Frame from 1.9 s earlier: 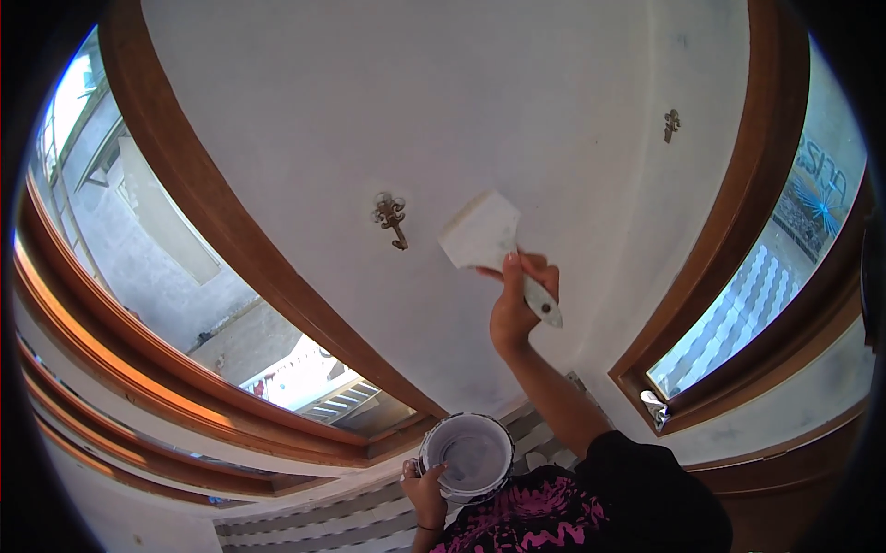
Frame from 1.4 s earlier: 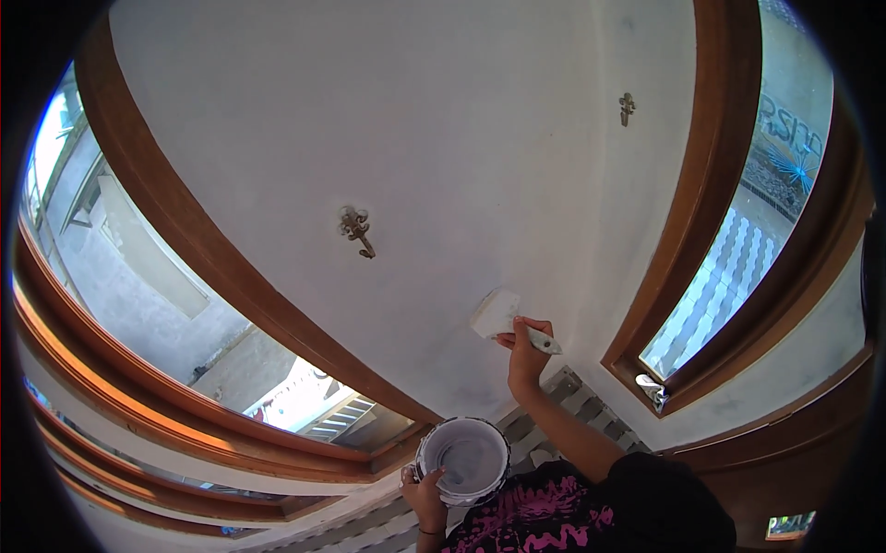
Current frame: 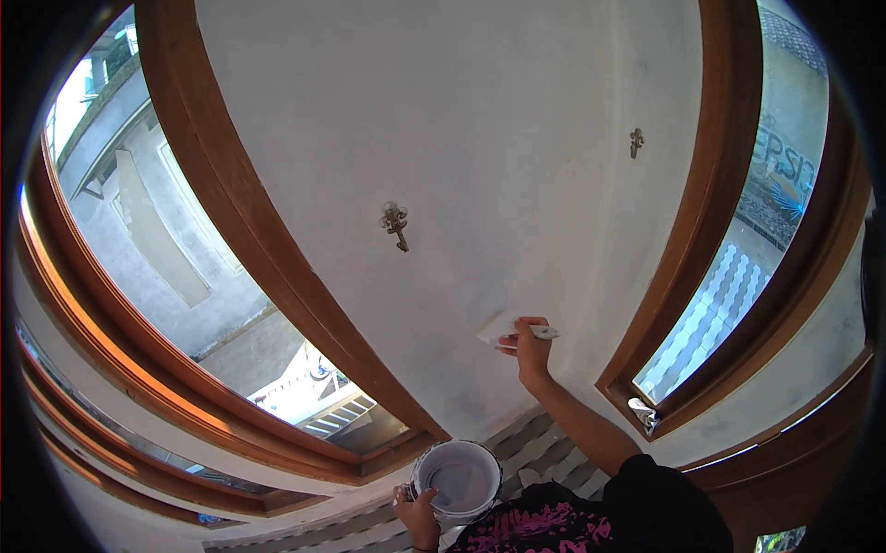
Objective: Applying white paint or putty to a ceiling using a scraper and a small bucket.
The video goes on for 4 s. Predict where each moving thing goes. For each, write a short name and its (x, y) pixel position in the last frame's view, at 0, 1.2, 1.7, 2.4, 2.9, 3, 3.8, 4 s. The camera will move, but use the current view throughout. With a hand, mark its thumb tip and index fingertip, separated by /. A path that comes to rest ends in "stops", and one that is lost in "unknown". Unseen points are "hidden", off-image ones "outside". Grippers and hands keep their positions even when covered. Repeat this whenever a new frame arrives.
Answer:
wide white paintbrush: (509, 330) (521, 235) (540, 273) (563, 361) (571, 361) (567, 366) (530, 388) (524, 393)
small paint bucket: (457, 480) (481, 440) (503, 398) (522, 394) (526, 387) (527, 390) (518, 383) (518, 384)
left hand: (434, 491)/(418, 495) (460, 446)/(450, 440) (480, 408)/(471, 408) (498, 396)/(482, 397) (502, 396)/(484, 391) (502, 397)/(483, 391) (512, 405)/(499, 392) (513, 407)/(500, 393)
right hand: (518, 320)/(522, 321) (529, 222)/(525, 227) (552, 264)/(549, 267) (572, 352)/(571, 353) (579, 356)/(575, 357) (574, 362)/(571, 365) (519, 388)/(524, 382) (514, 394)/(518, 388)

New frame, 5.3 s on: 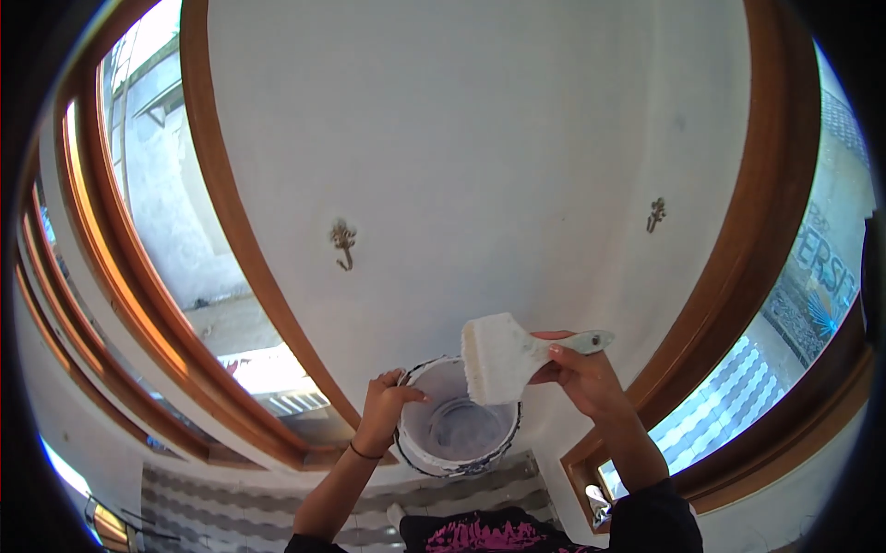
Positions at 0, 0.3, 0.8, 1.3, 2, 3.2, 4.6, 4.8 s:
wide white paintbrush: (523, 353) (549, 294) outside (535, 5) (536, 19) (511, 2) (555, 349) (548, 389)
small paint bucket: (457, 415) (455, 416) (452, 428) (444, 432) (438, 441) (440, 445) (427, 448) (432, 452)
left hand: (424, 396)/(418, 397) (423, 400)/(405, 403) (426, 415)/(403, 416) (412, 423)/(397, 424) (406, 432)/(393, 431) (410, 437)/(393, 437) (401, 439)/(396, 425) (404, 445)/(395, 432)
right hand: (552, 346)/(532, 334) (582, 290)/(563, 285) outside (551, 19)/outside (552, 28)/(538, 8) (515, 10)/outside (563, 347)/(565, 340) (567, 388)/(564, 383)

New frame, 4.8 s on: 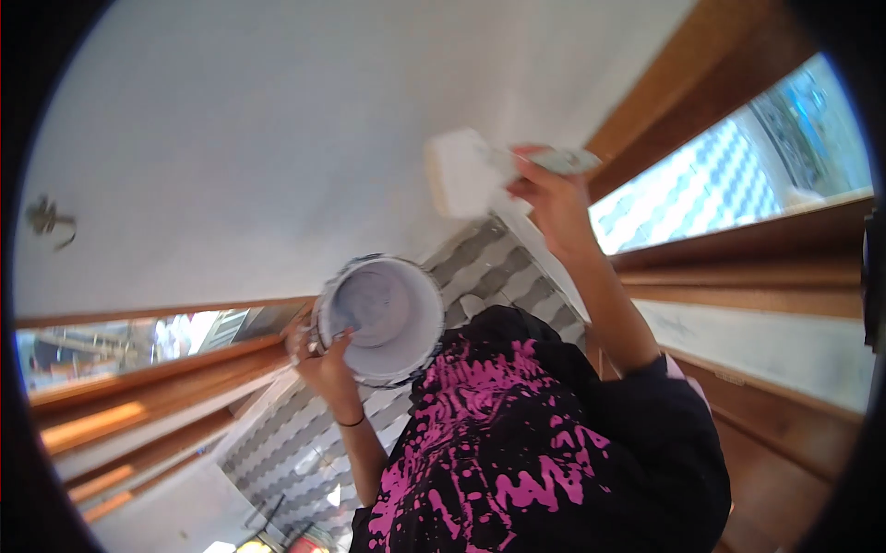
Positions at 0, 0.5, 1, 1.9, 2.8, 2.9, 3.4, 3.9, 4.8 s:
wide white paintbrush: (494, 169) (442, 282) (402, 287) (438, 278) (442, 204) (435, 171) outside hidden outside
small paint bucket: (378, 319) (378, 301) (376, 292) (382, 285) (374, 256) (369, 250) (368, 249) (362, 277) (378, 292)
left hand: (341, 334)/(322, 322) (361, 321)/(337, 311) (371, 325)/(348, 312) (355, 306)/(339, 303) (323, 267)/(299, 289) (315, 260)/(293, 280) (317, 269)/(309, 261) (323, 295)/(302, 315) (342, 308)/(321, 326)
right hand: (524, 161)/(516, 153) (478, 274)/(465, 271) (391, 288)/(391, 286) (467, 292)/(474, 279) (483, 195)/(491, 172) (488, 156)/(497, 133) outside unknown

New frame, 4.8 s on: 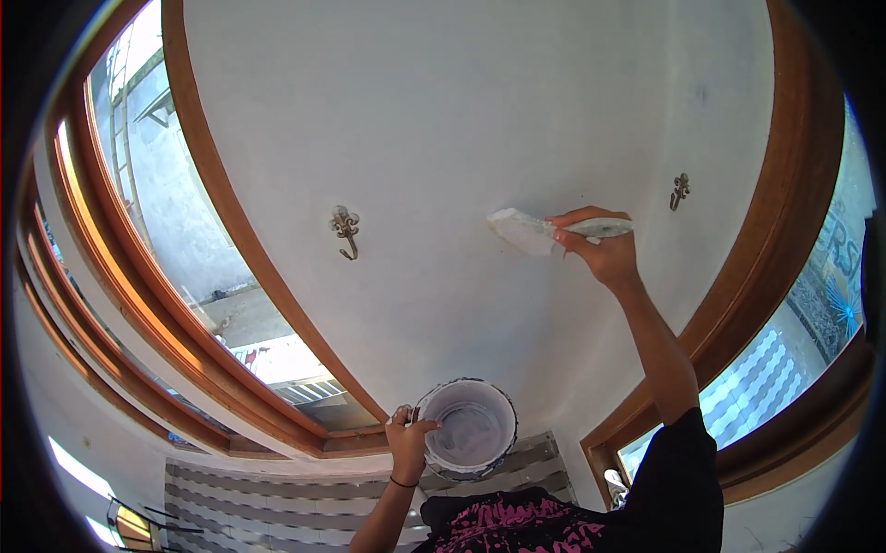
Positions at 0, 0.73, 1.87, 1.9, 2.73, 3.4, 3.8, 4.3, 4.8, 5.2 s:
wide white paintbrush: (545, 232) (520, 291) (515, 275) (518, 287) outside (509, 329) (522, 254) (529, 143) (512, 336) (483, 164)
small paint bucket: (465, 427) (459, 435) (456, 440) (456, 440) (457, 439) (446, 448) (445, 449) (447, 452) (446, 447) (450, 445)
left hand: (436, 425)/(413, 428) (430, 432)/(410, 434) (429, 438)/(406, 441) (429, 438)/(405, 441) (427, 438)/(409, 441) (420, 447)/(407, 442) (417, 449)/(407, 443) (419, 452)/(405, 446) (421, 448)/(408, 445) (423, 443)/(407, 443)
right hand: (558, 234)/(555, 225) (535, 317)/(525, 311) (528, 290)/(515, 284) (529, 308)/(517, 303) outside (520, 352)/(507, 349) (534, 261)/(526, 251) (534, 172)/(533, 166) (530, 346)/(517, 341) (501, 170)/(488, 160)

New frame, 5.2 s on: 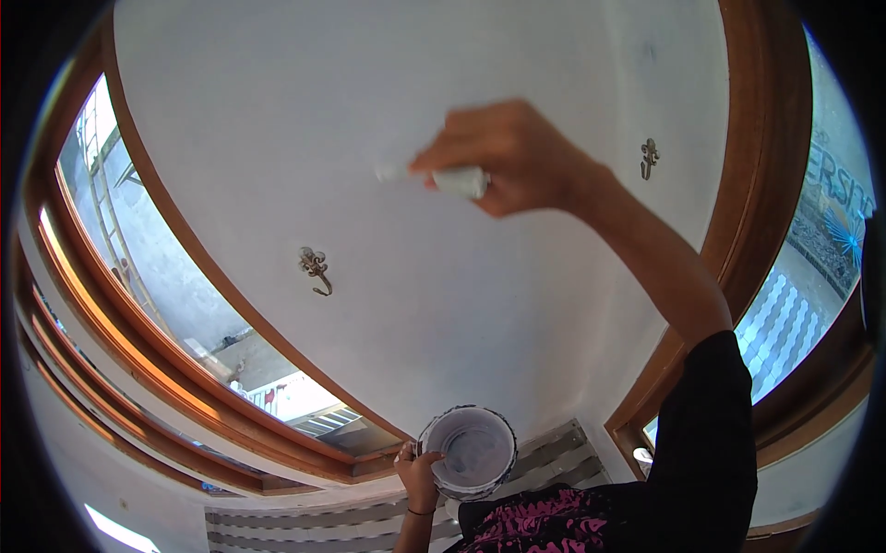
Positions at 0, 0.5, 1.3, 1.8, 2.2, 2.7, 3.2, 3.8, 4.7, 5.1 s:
wide white paintbrush: (426, 177) (494, 212) (517, 197) outside (527, 198) (590, 365) (516, 446) (494, 437) (542, 406) (567, 317)
small paint bucket: (467, 452) (467, 452) (471, 455) (469, 450) (471, 455) (488, 439) (479, 435) (480, 432) (486, 422) (489, 414)
left hand: (440, 454)/(424, 457) (439, 456)/(427, 454) (443, 459)/(433, 459) (436, 449)/(431, 460) (443, 458)/(431, 458) (465, 443)/(448, 429) (464, 451)/(453, 444) (470, 457)/(458, 442) (457, 425)/(441, 432) (461, 415)/(439, 428)
right hand: (447, 179)/(430, 172) (510, 244)/(493, 241) (528, 201)/(525, 192) outside (532, 231)/(536, 228) (608, 353)/(603, 352) (527, 447)/(525, 443) (481, 429)/(486, 427) (565, 408)/(560, 397) (603, 312)/(587, 300)

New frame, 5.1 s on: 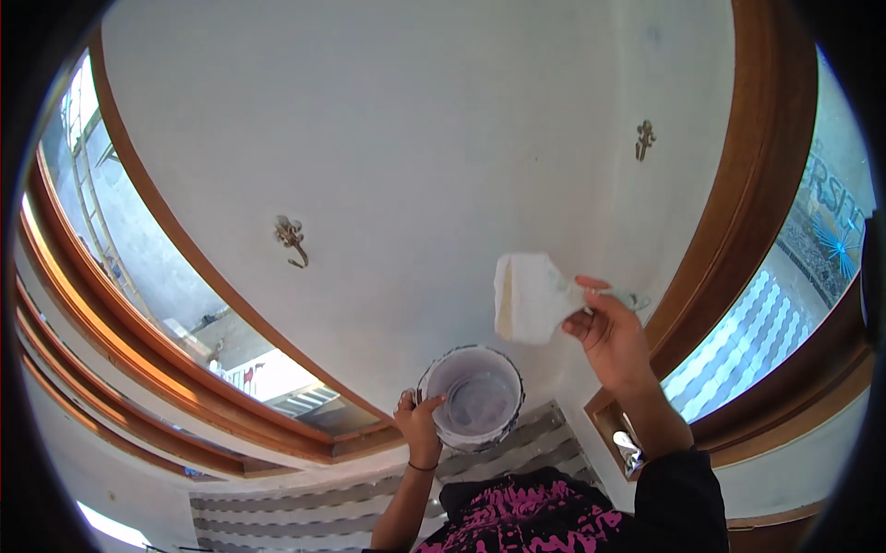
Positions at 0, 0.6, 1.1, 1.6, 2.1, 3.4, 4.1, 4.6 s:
wide white paintbrush: (556, 299) outside outside hidden outside outside outside (510, 16)
small paint bucket: (471, 397) (460, 417) (459, 422) (462, 423) (463, 423) (463, 428) (459, 424) (452, 435)
left hand: (442, 398)/(419, 410) (436, 418)/(414, 428) (435, 424)/(416, 434) (436, 426)/(416, 436) (439, 426)/(419, 435) (432, 431)/(421, 439) (426, 427)/(415, 434) (427, 437)/(410, 441)
right hand: (594, 295)/(578, 281) outside outside unknown

